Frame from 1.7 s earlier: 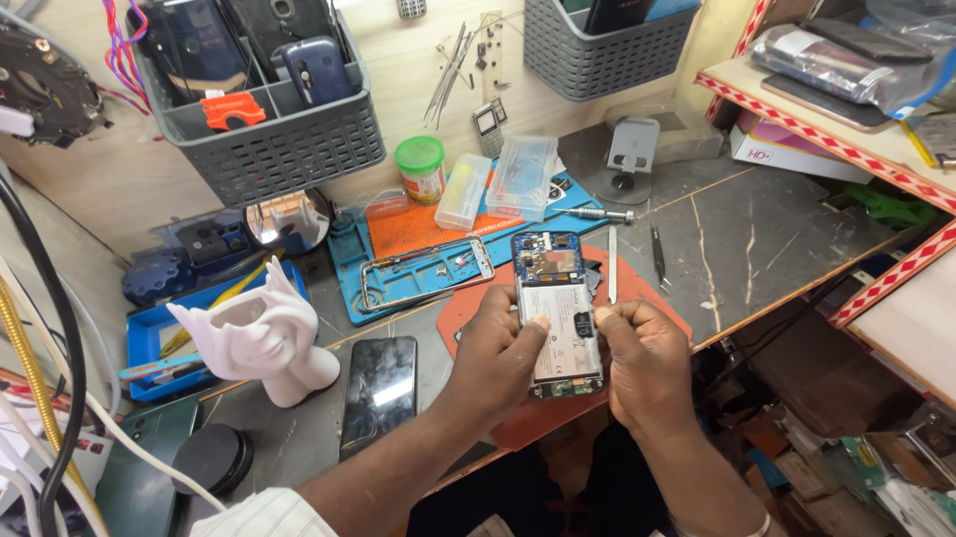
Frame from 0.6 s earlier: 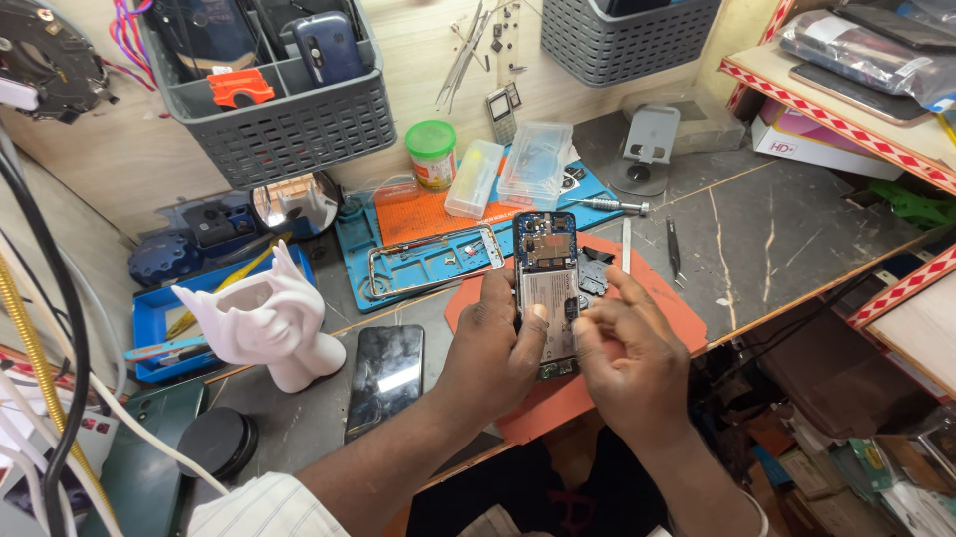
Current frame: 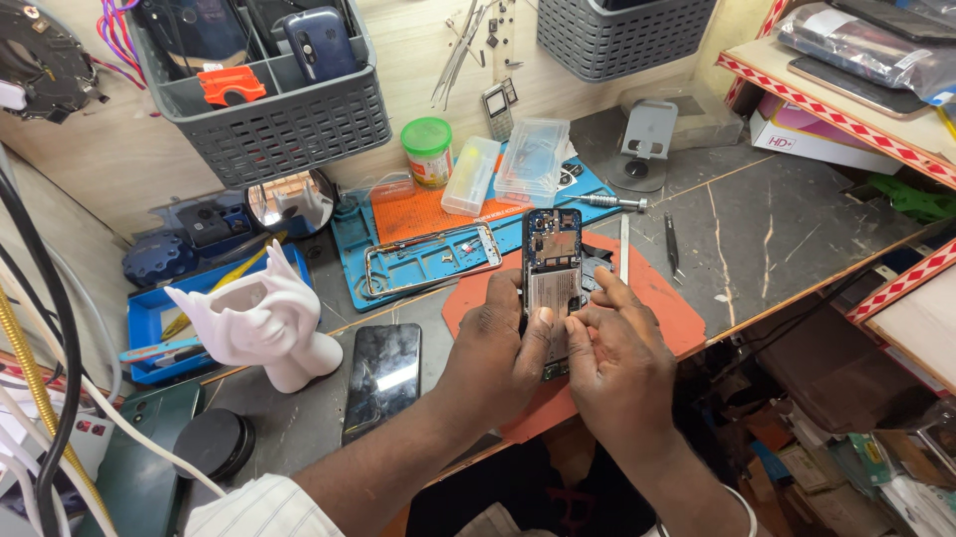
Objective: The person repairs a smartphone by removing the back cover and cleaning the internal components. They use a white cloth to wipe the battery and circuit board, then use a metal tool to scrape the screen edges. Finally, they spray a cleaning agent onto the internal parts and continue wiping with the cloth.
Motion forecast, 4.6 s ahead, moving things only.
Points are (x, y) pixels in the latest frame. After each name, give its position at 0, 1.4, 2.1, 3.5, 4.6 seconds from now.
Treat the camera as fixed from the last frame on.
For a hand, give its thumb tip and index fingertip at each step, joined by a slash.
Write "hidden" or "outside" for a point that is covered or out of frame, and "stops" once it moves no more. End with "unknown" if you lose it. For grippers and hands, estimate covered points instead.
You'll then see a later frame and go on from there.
opened smartphone chassis: (553, 292) (541, 290) (547, 291) (545, 308) (510, 299)
white phone battery: (553, 310) (544, 308) (550, 311) (545, 331) (517, 319)
left hand: (547, 312)/(535, 287) (535, 303)/(519, 282) (535, 303)/(525, 286) (521, 282)/(557, 273) (473, 270)/(515, 257)
right hand: (570, 322)/(580, 316) (597, 303)/(607, 296) (594, 301)/(597, 303) (573, 300)/(581, 331) (575, 310)/(570, 314)

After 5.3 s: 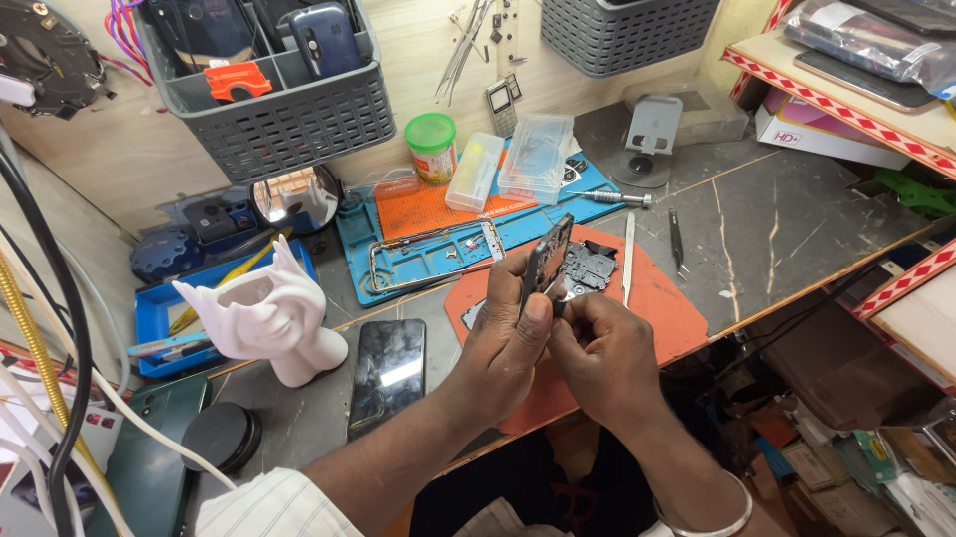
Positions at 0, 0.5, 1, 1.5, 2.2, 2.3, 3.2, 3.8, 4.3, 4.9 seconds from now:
opened smartphone chassis: (541, 286) (499, 291) (527, 304) (504, 301) (523, 336) (518, 337) (543, 392) outside outside outside
white phone battery: (513, 314) (510, 312) (535, 327) (508, 319) (522, 359) (516, 362) (543, 418) outside outside outside
left hand: (539, 300)/(552, 261) (457, 262)/(500, 240) (506, 268)/(541, 243) (438, 235)/(526, 256) (508, 263)/(568, 301) (518, 280)/(566, 307) (528, 281)/(588, 340) (560, 472)/(607, 491) (560, 476)/(619, 524) (585, 491)/(641, 527)
right hand: (552, 319)/(563, 330) (562, 319)/(560, 313) (557, 331)/(567, 337) (547, 336)/(561, 324) (546, 346)/(585, 370) (540, 350)/(581, 376) (573, 397)/(585, 416) outside outside outside

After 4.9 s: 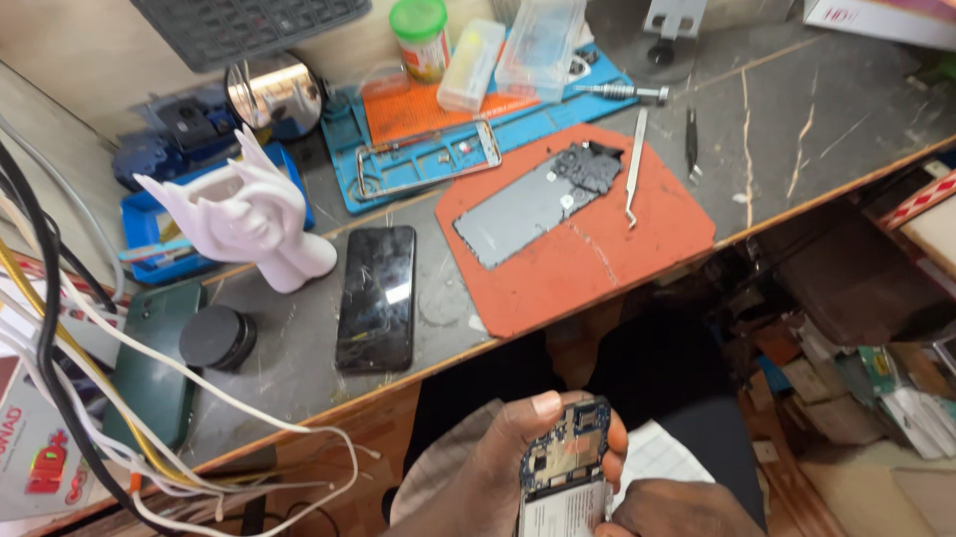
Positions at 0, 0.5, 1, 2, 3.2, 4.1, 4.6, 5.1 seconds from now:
opened smartphone chassis: (563, 489) (569, 497) (553, 465) (554, 490) (580, 509) (566, 507) (499, 472) (482, 319)
white phone battery: (563, 516) (568, 527) (554, 487) (560, 519) (585, 534) (574, 530) outside (602, 336)
left hand: (555, 398)/(613, 436) (566, 406)/(629, 440) (505, 389)/(561, 411) (525, 473)/(599, 482) (523, 494)/(598, 508) (527, 530)/(611, 508) (472, 462)/(516, 451) (508, 347)/(460, 288)
right hand: (606, 519)/(634, 534) (606, 525)/outside (592, 511)/(604, 467) (576, 525)/outside outside/(596, 533) outside outside (639, 330)/(651, 366)

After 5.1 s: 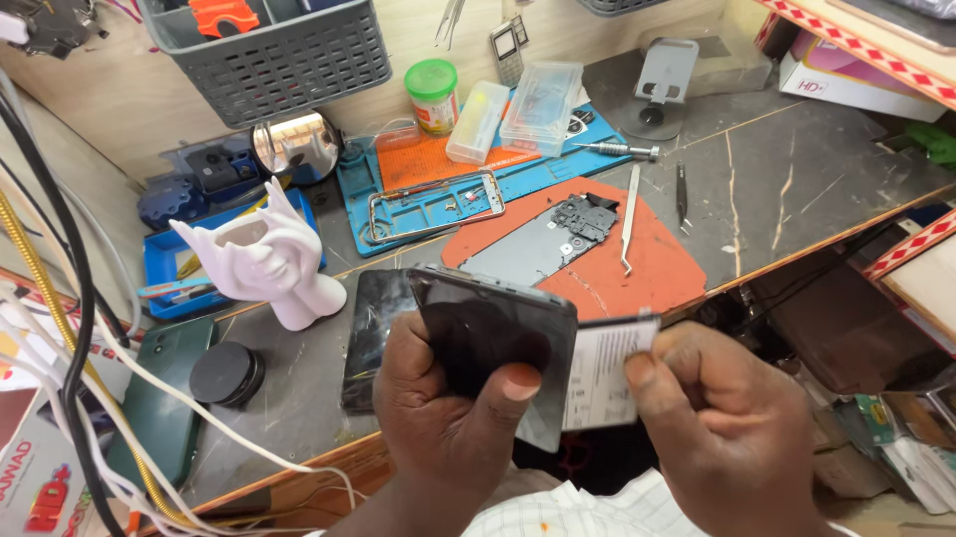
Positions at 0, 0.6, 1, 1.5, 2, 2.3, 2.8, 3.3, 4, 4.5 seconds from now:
opened smartphone chassis: (500, 358) (481, 184) (490, 204) (484, 214) (483, 208) (487, 203) (489, 208) (491, 221) (498, 234) (498, 245)
white phone battery: (609, 373) (595, 187) (565, 176) (565, 176) (565, 176) (565, 176) (564, 186) (563, 194) (553, 190) (543, 185)
left hand: (527, 384)/(479, 329) (431, 112)/(534, 153) (439, 150)/(536, 165) (442, 160)/(525, 178) (438, 166)/(510, 184) (436, 151)/(518, 163) (443, 142)/(527, 171) (437, 152)/(537, 196) (509, 217)/(537, 210) (479, 171)/(541, 202)
right hand: (644, 367)/(656, 402) (614, 175)/(620, 170) (547, 198)/(561, 193) (485, 204)/(493, 221) (516, 200)/(533, 220) (518, 196)/(535, 211) (531, 185)/(548, 194) (564, 189)/(574, 187) (510, 205)/(512, 165) (516, 216)/(517, 176)

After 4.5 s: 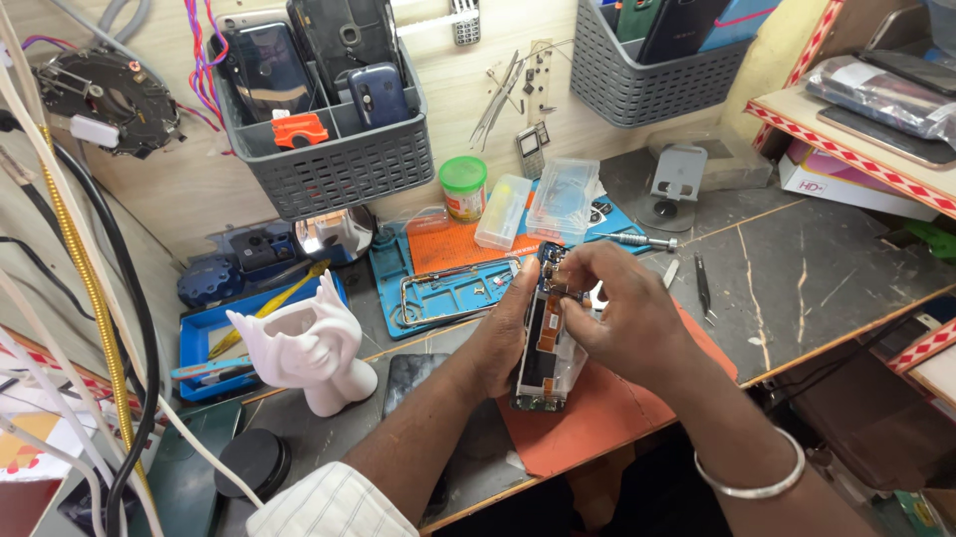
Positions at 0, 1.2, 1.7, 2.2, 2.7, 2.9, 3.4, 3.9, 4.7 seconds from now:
opened smartphone chassis: (547, 328) (542, 321) (546, 321) (545, 314) (527, 304) (526, 307) (529, 308) (532, 310) (537, 313)
left hand: (529, 260)/(583, 288) (517, 257)/(572, 279) (526, 256)/(578, 287) (525, 253)/(574, 291) (486, 239)/(553, 268) (493, 244)/(556, 277) (500, 247)/(548, 264) (504, 247)/(554, 270) (518, 248)/(565, 279)
right hand: (566, 302)/(568, 267) (556, 306)/(560, 276) (556, 304)/(555, 283) (569, 313)/(567, 308) (566, 368)/(569, 346) (552, 376)/(551, 361) (554, 387)/(543, 365) (556, 385)/(547, 367) (549, 378)/(552, 369)

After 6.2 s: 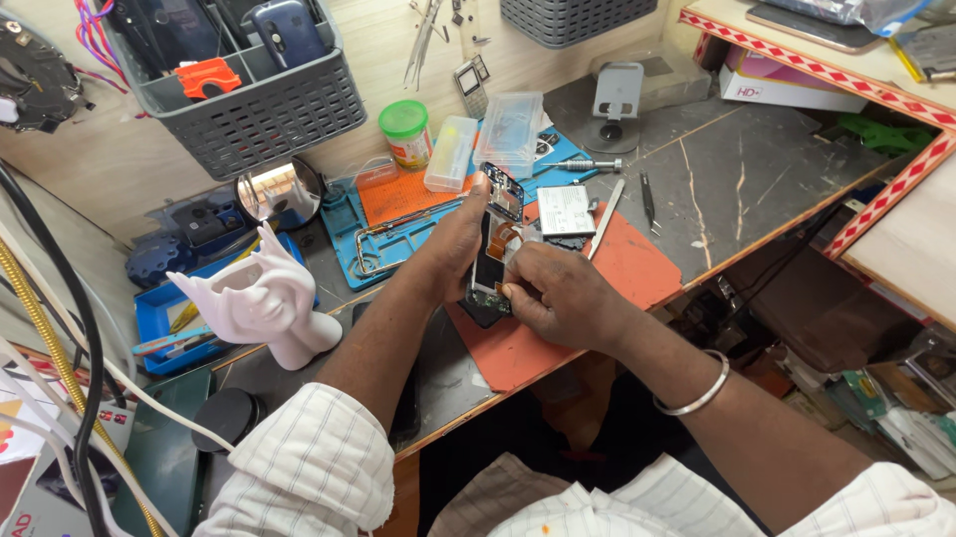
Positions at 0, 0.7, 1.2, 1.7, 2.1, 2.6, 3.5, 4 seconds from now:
opened smartphone chassis: (497, 239) (496, 241) (491, 241) (492, 238) (491, 238) (487, 235) (483, 224) (478, 223)
left hand: (479, 173)/(524, 209) (473, 178)/(521, 214) (461, 179)/(518, 210) (465, 179)/(515, 204) (464, 179)/(515, 205) (447, 178)/(499, 197) (436, 173)/(507, 191) (420, 183)/(480, 173)
right hand: (510, 293)/(519, 285) (516, 272)/(514, 264) (512, 298)/(492, 275) (503, 294)/(497, 284) (510, 292)/(510, 283) (523, 269)/(528, 251) (512, 290)/(523, 255) (498, 312)/(517, 261)

